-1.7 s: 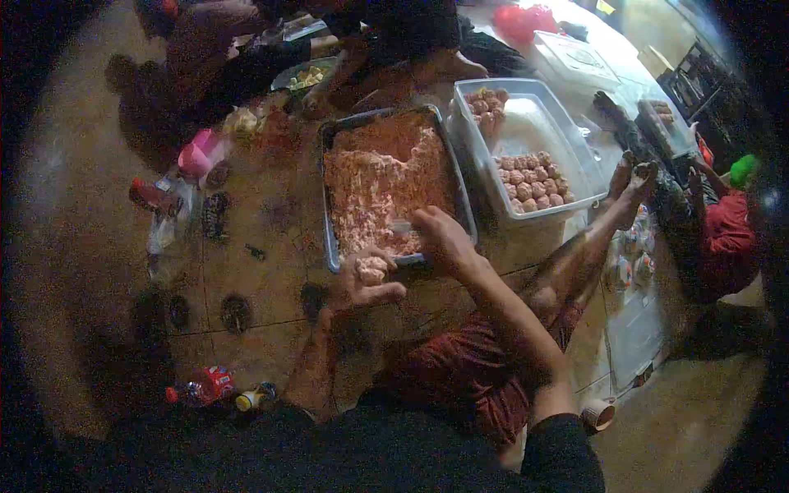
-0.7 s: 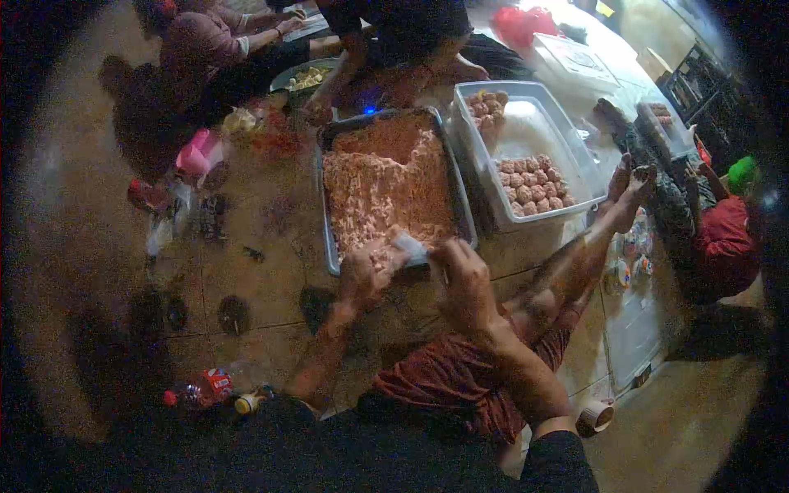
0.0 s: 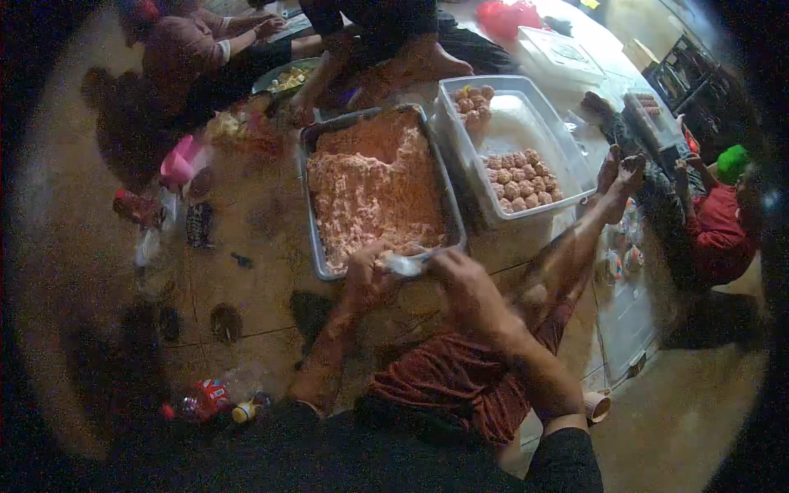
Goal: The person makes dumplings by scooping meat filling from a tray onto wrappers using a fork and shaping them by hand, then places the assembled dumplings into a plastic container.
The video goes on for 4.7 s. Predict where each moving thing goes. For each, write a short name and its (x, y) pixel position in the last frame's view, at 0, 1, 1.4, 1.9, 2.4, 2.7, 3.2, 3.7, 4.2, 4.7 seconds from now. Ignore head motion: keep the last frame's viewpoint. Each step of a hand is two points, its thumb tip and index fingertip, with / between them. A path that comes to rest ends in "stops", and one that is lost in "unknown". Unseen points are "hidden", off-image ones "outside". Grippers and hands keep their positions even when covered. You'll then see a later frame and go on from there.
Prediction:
metal fork: (411, 265) (420, 266) (446, 259) (447, 231) (432, 251) (433, 261) (414, 268) (404, 271) (441, 245) (416, 247)
meat dumpling: (381, 261) (390, 255) (367, 258) (374, 260) (382, 260) (384, 261) (387, 258) (387, 264) (336, 268) (381, 260)
left hand: (407, 271)/(394, 260) (408, 266)/(396, 252) (394, 260)/(386, 250) (405, 268)/(396, 261) (412, 271)/(400, 259) (416, 273)/(402, 265) (414, 270)/(409, 250) (409, 266)/(404, 257) (361, 269)/(351, 267) (414, 267)/(403, 255)
right hand: (441, 279)/(436, 270) (443, 281)/(439, 269) (466, 275)/(465, 266) (469, 254)/(469, 247) (456, 269)/(457, 258) (462, 279)/(461, 267) (443, 284)/(442, 274) (435, 280)/(435, 273) (460, 240)/(457, 233) (441, 261)/(439, 253)

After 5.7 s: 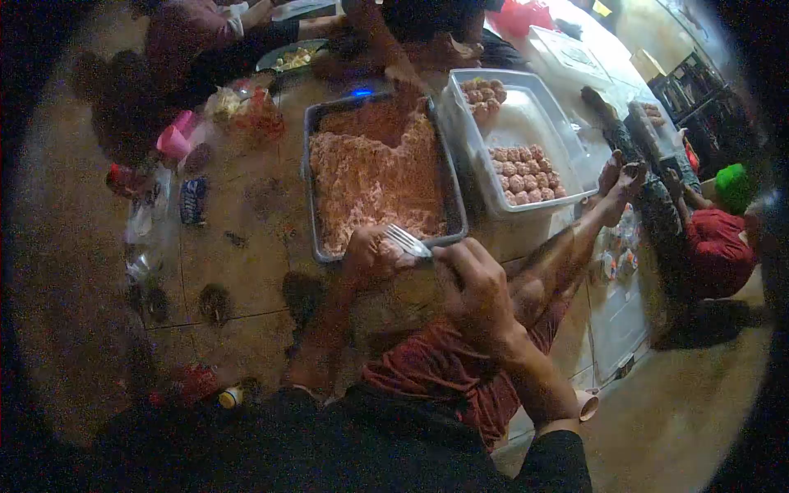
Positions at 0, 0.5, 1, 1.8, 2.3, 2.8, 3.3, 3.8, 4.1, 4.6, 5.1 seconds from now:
metal fork: (414, 245) (444, 226) (462, 234) (418, 255) (441, 230) (426, 208) (443, 221) stops
meat dumpling: (388, 251) (389, 233) (388, 230) (395, 253) (385, 244) (400, 220) (568, 158) (563, 190) stops
left hand: (405, 256)/(398, 251) (399, 261)/(403, 219) (358, 230)/(388, 206) (415, 262)/(403, 247) (416, 262)/(407, 237) (320, 203)/(400, 206) (388, 273)/(390, 264) (386, 317)/(382, 306) (389, 312)/(387, 304) (347, 299)/(345, 301) (314, 297)/(306, 292)
right hand: (435, 267)/(435, 258) (472, 242)/(473, 233) (487, 251)/(489, 245) (455, 268)/(451, 258) (476, 250)/(474, 241) (431, 229)/(429, 189) (557, 153)/(558, 146) (566, 187)/(561, 184) (572, 187)/(566, 180) (587, 171)/(591, 172) (423, 257)/(411, 245)

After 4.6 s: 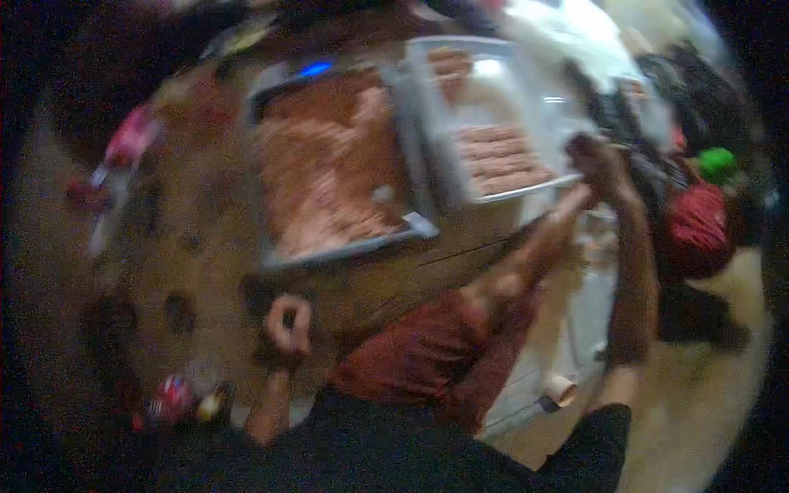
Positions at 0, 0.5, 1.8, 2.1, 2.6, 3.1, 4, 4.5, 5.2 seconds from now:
left hand: (301, 309)/(300, 310) (272, 301)/(264, 295) (309, 288)/(289, 272) (315, 278)/(297, 261) (316, 271)/(298, 256) (314, 289)/(294, 277) (298, 361)/(281, 351) (217, 354)/(215, 352) (357, 304)/(349, 297)
right hand: (567, 154)/(572, 156) (375, 265)/(360, 253) (647, 296)/(645, 280) (612, 362)/(597, 359) (578, 297)/(571, 297) (607, 155)/(577, 137) (531, 317)/(543, 304) (544, 310)/(551, 301) (528, 259)/(528, 242)

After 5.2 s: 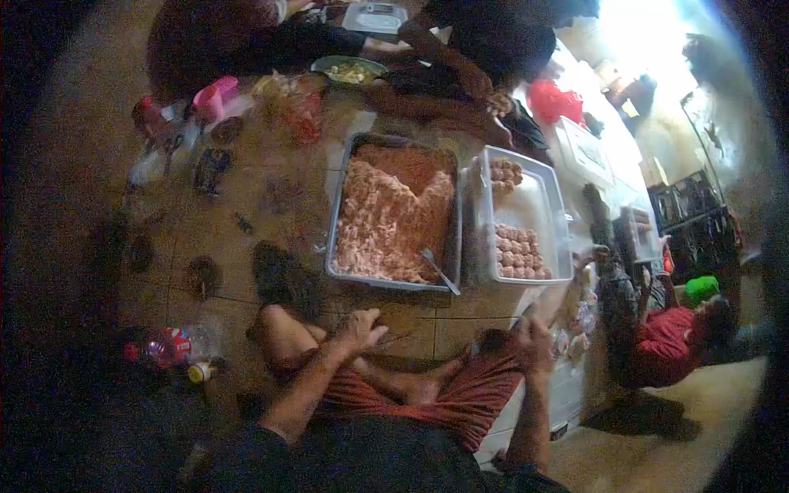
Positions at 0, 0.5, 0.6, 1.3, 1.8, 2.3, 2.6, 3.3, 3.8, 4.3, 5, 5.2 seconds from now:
metal fork: (440, 272) (431, 256) (444, 247) (408, 272) (396, 235) (421, 259) (407, 292) (361, 314) (361, 321) (377, 301) (400, 280) (366, 318)
dumpling wrapper with meat filling: hidden hidden hidden hidden (380, 333) (374, 307) (392, 285) (331, 319) (343, 322) (336, 322) (333, 318) (345, 311)
left hand: (384, 328)/(378, 321) (397, 339)/(404, 331) (403, 332)/(410, 329) (389, 323)/(385, 324) (383, 324)/(374, 321) (352, 292)/(384, 295) (329, 261)/(387, 256) (279, 290)/(328, 285) (300, 283)/(361, 292) (313, 295)/(347, 298) (299, 291)/(343, 290) (300, 288)/(349, 281)
right hand: (520, 329)/(523, 317) (437, 267)/(441, 263) (442, 261)/(447, 257) (423, 265)/(418, 259) (405, 245)/(402, 228) (431, 268)/(431, 264) (421, 305)/(418, 296) (396, 334)/(388, 326) (388, 332)/(376, 318) (390, 317)/(380, 296) (413, 295)/(410, 271) (394, 324)/(393, 316)

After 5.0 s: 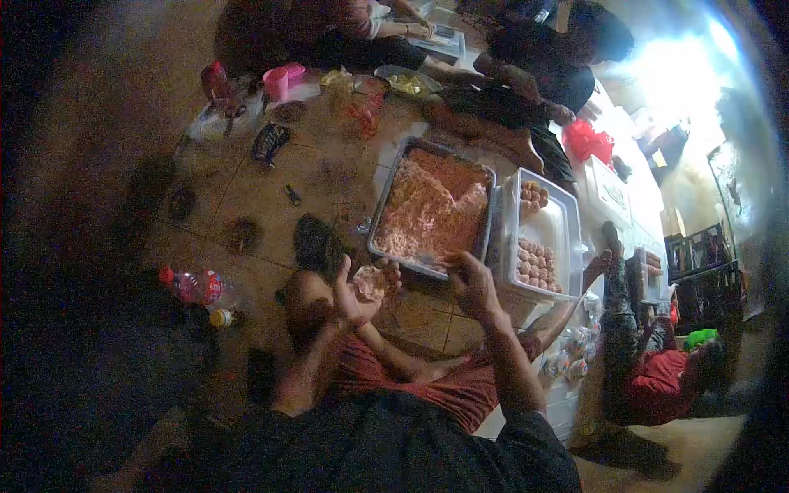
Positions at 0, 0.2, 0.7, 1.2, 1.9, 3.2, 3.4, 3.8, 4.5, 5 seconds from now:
metal fork: (434, 261) (396, 293) (399, 291) (414, 278) (416, 291) (411, 311) (407, 310) (417, 308) (413, 301) (410, 296)
dumpling wrapper with meat filling: (370, 283) (382, 278) (373, 284) (408, 297) (394, 283) (379, 282) (390, 288) (374, 275) (391, 282) (391, 284)
left hand: (344, 255)/(384, 260) (347, 251)/(391, 253) (343, 251)/(391, 263) (381, 293)/(405, 286) (399, 280)/(401, 274) (402, 293)/(393, 273) (414, 305)/(403, 287) (386, 294)/(386, 263) (413, 296)/(400, 286) (406, 290)/(395, 280)
right hand: (443, 276)/(444, 256) (420, 303)/(420, 296) (419, 308)/(418, 301) (406, 306)/(408, 300) (430, 302)/(429, 296) (419, 318)/(415, 314) (412, 317)/(408, 309) (420, 319)/(414, 314) (410, 313)/(407, 303) (425, 310)/(424, 303)

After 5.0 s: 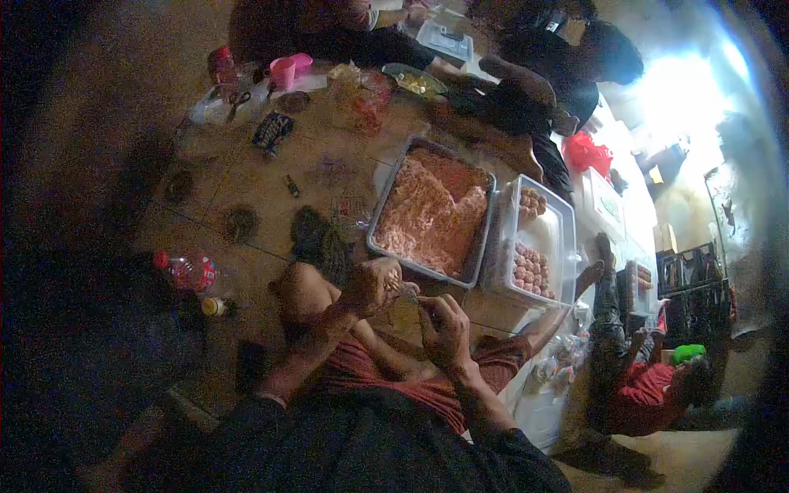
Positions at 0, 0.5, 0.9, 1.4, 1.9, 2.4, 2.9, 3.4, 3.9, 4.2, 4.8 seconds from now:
metal fork: (411, 293) (437, 258) (418, 286) (409, 301) (442, 281) (427, 289) (407, 294) (394, 297) (440, 281) (433, 276) (400, 295)
dumpling wrapper with meat filling: (391, 281) (382, 286) (381, 286) (376, 288) (386, 293) (387, 298) (381, 289) (381, 291) (361, 283) (374, 288) (377, 287)
left hand: (405, 287)/(394, 277) (395, 310)/(386, 289) (402, 306)/(389, 288) (395, 308)/(388, 288) (402, 314)/(389, 301) (407, 318)/(398, 302) (398, 307)/(394, 296) (398, 309)/(394, 289) (383, 298)/(374, 285) (395, 307)/(385, 289) (396, 295)/(385, 281)
right hand: (425, 309)/(424, 301) (441, 275)/(435, 273) (429, 308)/(430, 302) (435, 318)/(436, 314) (440, 291)/(438, 289) (436, 315)/(440, 306) (428, 320)/(427, 311) (419, 320)/(419, 311) (452, 304)/(453, 296) (444, 290)/(446, 284) (424, 311)/(423, 304)

